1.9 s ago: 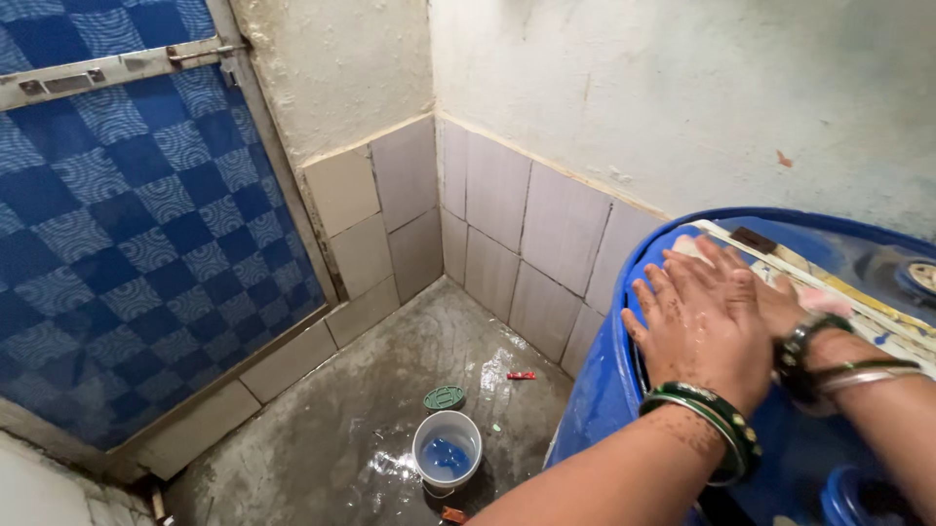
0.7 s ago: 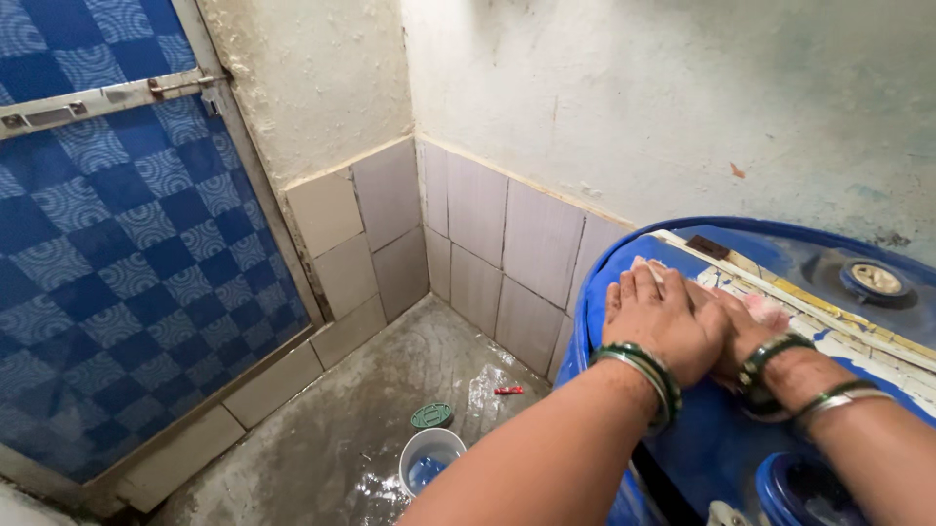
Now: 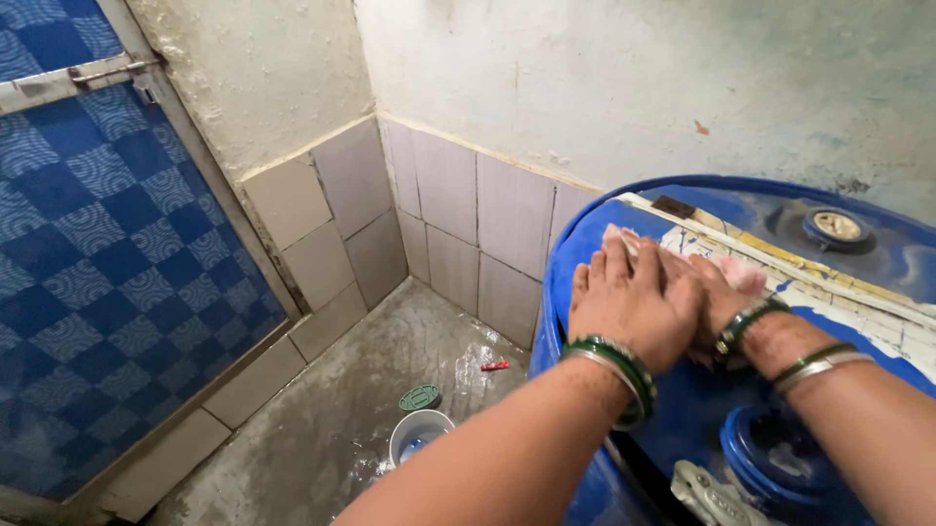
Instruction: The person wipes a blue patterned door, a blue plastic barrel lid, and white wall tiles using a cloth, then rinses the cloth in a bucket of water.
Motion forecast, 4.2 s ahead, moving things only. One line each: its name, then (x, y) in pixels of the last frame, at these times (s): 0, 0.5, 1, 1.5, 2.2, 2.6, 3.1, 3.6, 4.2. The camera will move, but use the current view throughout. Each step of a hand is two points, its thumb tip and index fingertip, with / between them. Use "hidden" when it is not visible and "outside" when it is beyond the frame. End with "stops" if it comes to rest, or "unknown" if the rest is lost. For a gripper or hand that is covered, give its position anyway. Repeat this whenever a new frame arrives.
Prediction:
pink and white cloth: (699, 275) (715, 300) (693, 273) (701, 306) (735, 330) (738, 311) (766, 349) (752, 327) (750, 312)
left hand: (687, 278)/(640, 235) (699, 316)/(656, 262) (688, 270)/(670, 239) (708, 280)/(659, 245) (758, 306)/(684, 267) (759, 290)/(682, 238) (759, 327)/(765, 297) (758, 320)/(764, 294) (753, 295)/(761, 272)
right hand: (645, 319)/(618, 255) (679, 369)/(618, 282) (664, 337)/(632, 256) (665, 353)/(645, 314) (680, 380)/(649, 341) (698, 369)/(662, 332) (726, 399)/(712, 388) (734, 380)/(715, 374) (732, 374)/(710, 365)

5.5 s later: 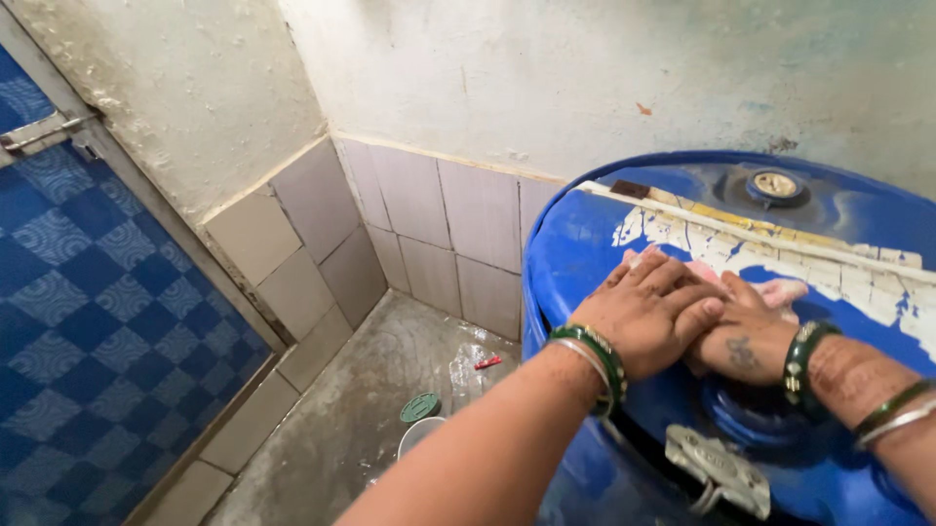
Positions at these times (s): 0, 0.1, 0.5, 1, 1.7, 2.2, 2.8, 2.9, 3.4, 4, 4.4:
pink and white cloth: (717, 300) (717, 298) (714, 290) (709, 287) (697, 284) (706, 278) (709, 297) (711, 288) (721, 273) (904, 314) outside
left hand: (715, 315)/(716, 290) (712, 316)/(714, 291) (697, 284)/(699, 259) (696, 277)/(700, 260) (682, 250)/(688, 240) (690, 261)/(694, 250) (694, 274)/(701, 260) (690, 262)/(696, 249) (722, 252)/(698, 222) (918, 397)/outside outside
right hand: (702, 366)/(678, 350) (713, 379)/(694, 371) (698, 345)/(673, 337) (721, 344)/(716, 348) (677, 309)/(673, 304) (686, 320)/(672, 310) (693, 337)/(664, 320) (690, 321)/(663, 309) (713, 319)/(700, 306) (877, 357)/(871, 302) outside

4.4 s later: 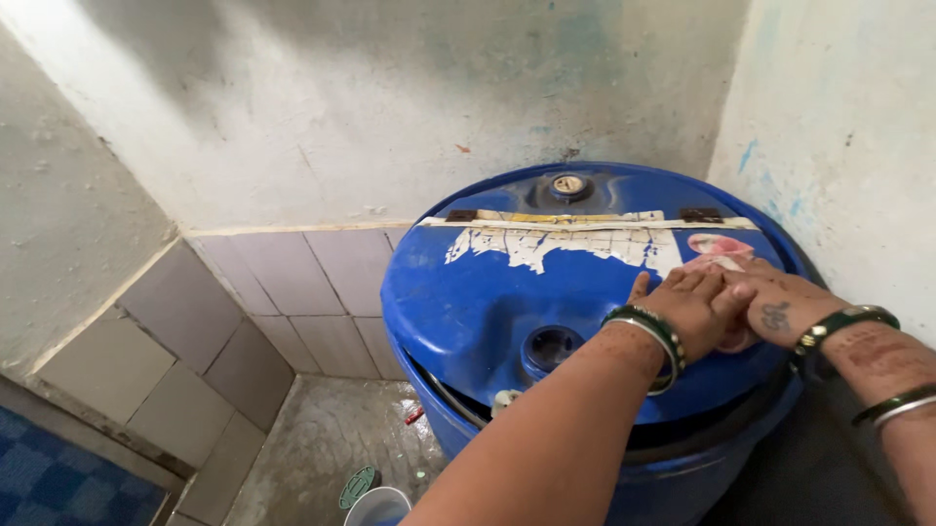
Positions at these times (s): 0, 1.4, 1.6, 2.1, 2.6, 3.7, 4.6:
pink and white cloth: (720, 281) (718, 294) (714, 293) (624, 335) (551, 333) (465, 289) (437, 276)
left hand: (747, 298)/(733, 275) (733, 316)/(701, 275) (725, 326)/(690, 274) (577, 349)/(540, 269) (503, 294)/(508, 269) (373, 276)/(390, 259) (357, 289)/(370, 274)
right hand: (708, 312)/(684, 271) (720, 311)/(705, 271) (717, 324)/(688, 269) (567, 294)/(563, 305) (507, 320)/(508, 288) (457, 276)/(459, 255) (423, 276)/(415, 254)

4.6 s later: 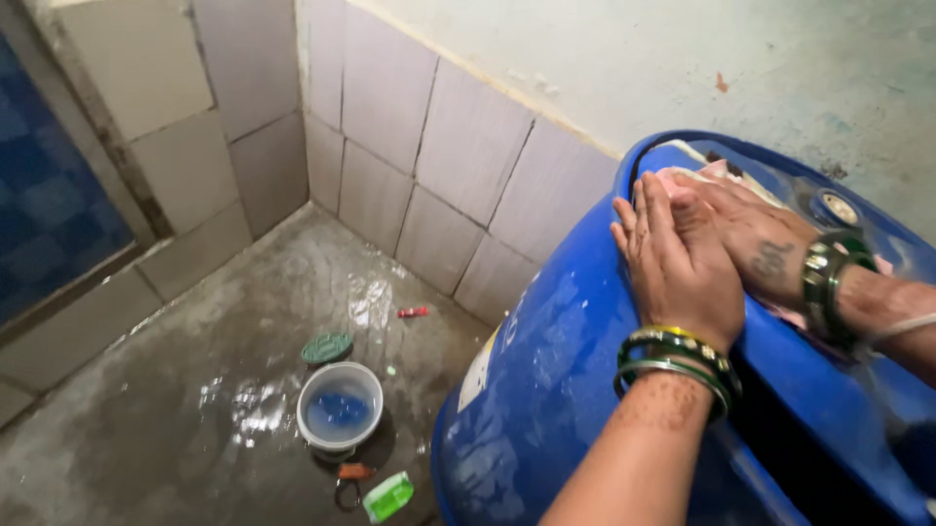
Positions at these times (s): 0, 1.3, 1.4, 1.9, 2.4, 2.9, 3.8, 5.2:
pink and white cloth: (746, 234) (741, 256) (731, 256) (674, 188) (685, 313) (708, 399) (646, 362) (625, 405)
left hand: (691, 190)/(646, 172) (690, 206)/(637, 181) (688, 200)/(635, 176) (659, 203)/(610, 190) (577, 330)/(596, 317) (640, 416)/(627, 361) (606, 389)/(565, 358) (562, 370)/(572, 352)
right hand: (683, 216)/(668, 178) (673, 251)/(652, 214) (661, 265)/(644, 213) (607, 220)/(589, 199) (611, 374)/(590, 329) (667, 439)/(636, 369) (655, 432)/(627, 377) (575, 395)/(536, 349)

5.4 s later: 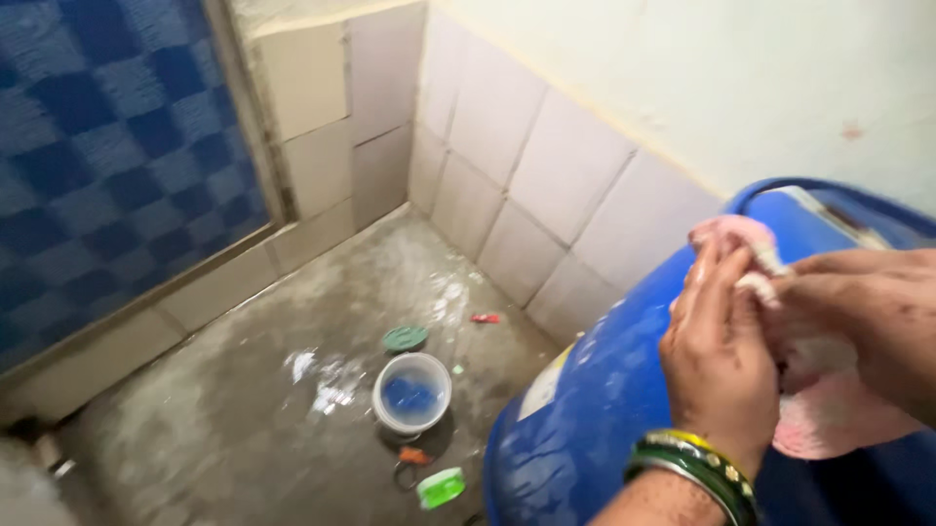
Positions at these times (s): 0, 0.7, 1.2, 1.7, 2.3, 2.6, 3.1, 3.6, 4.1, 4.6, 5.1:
pink and white cloth: (804, 351) (801, 350) (758, 308) (645, 145) outside outside outside (387, 26) (439, 248) (428, 354) (425, 406)
left hand: (742, 299)/(741, 261) (793, 286)/(763, 247) (746, 252)/(723, 267) (661, 55)/(613, 54) outside outside outside (336, 9)/outside (422, 236)/(420, 225) (416, 356)/(420, 340) (423, 407)/(425, 393)
right hand: (761, 352)/(733, 299) (798, 344)/(799, 293) (737, 287)/(724, 256) (672, 99)/(627, 82) outside outside outside outside/(409, 3) (445, 240)/(452, 222) (437, 356)/(437, 347) (431, 411)/(427, 404)

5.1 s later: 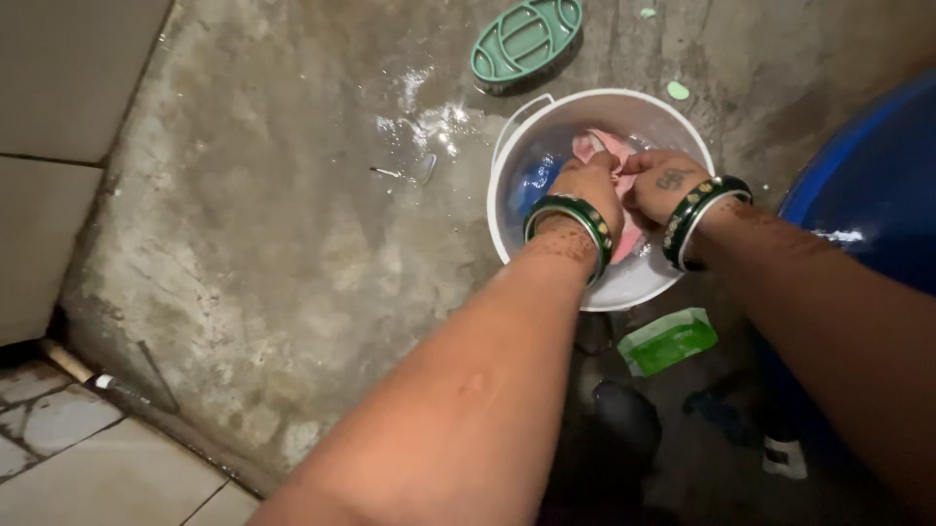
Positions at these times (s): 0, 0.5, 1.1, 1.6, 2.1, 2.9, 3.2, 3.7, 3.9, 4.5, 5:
pink and white cloth: (614, 187) (602, 210) (597, 185) (599, 182) (611, 168) (884, 180) hidden hidden hidden hidden hidden
left hand: (617, 198)/(613, 158) (600, 227)/(574, 186) (602, 193)/(564, 163) (587, 194)/(569, 167) (593, 178)/(596, 162) (604, 59)/(670, 94) unknown
right hand: (629, 195)/(613, 175) (608, 209)/(605, 189) (604, 198)/(602, 176) (599, 192)/(597, 171) (602, 178)/(600, 154) unknown

